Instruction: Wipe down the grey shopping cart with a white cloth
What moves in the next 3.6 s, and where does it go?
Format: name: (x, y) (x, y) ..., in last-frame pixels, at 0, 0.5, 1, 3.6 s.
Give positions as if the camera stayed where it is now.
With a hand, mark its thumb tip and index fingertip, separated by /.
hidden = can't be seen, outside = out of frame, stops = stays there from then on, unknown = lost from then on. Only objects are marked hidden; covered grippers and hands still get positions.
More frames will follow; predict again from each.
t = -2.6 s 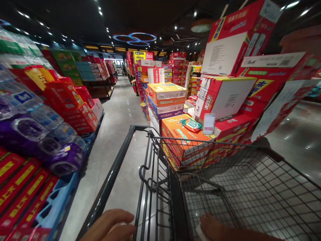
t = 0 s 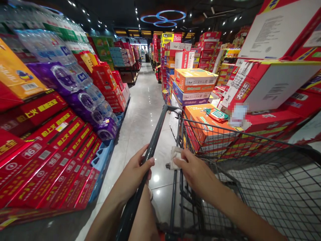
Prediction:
white cloth: (176, 157) (171, 184) (165, 226) (155, 140)
grey wire shopping cart: (231, 181) (229, 182) (230, 182) (211, 164)
left hand: (156, 159)/(150, 144) (157, 158)/(150, 144) (156, 159)/(150, 144) (141, 169)/(148, 157)

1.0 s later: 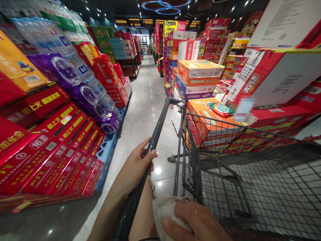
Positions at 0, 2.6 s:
white cloth: (167, 214) (157, 133)
grey wire shopping cart: (231, 175) (212, 158)
left hand: (158, 151)/(152, 137) (143, 160)/(150, 149)
right hand: (172, 223)/(165, 214) (163, 140)/(152, 138)

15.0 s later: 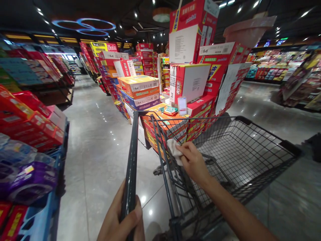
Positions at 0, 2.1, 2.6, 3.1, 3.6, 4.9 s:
white cloth: (175, 150) (185, 191) (177, 171) (175, 158) (177, 173) (177, 163)
grey wire shopping cart: (211, 159) (213, 164) (213, 164) (213, 163) (213, 164) (217, 167)
left hand: (142, 205)/(135, 179) (146, 202)/(142, 179) (147, 201)/(141, 177) (148, 201)/(136, 171) (148, 199)/(138, 173) (139, 194)/(138, 177)
right hand: (182, 155)/(172, 150) (191, 195)/(184, 202) (184, 179)/(181, 179) (179, 165)/(174, 169) (183, 186)/(178, 193) (185, 169)/(178, 170)

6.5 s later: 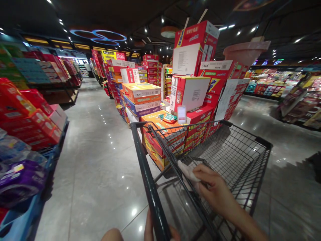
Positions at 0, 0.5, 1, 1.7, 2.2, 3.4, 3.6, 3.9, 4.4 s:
white cloth: (188, 173) (177, 160) (185, 172) (169, 160) (176, 152) (190, 166) (201, 173) (184, 156) (174, 142)
grey wire shopping cart: hidden hidden hidden (210, 160) (205, 152) (203, 135) (204, 135) (204, 135) (204, 137)
right hand: (197, 181)/(193, 187) (181, 163)/(177, 164) (193, 178)/(189, 185) (178, 163)/(168, 160) (182, 152)/(174, 147) (199, 172)/(188, 172) (208, 178)/(199, 180) (190, 159)/(182, 158) (183, 144)/(173, 140)

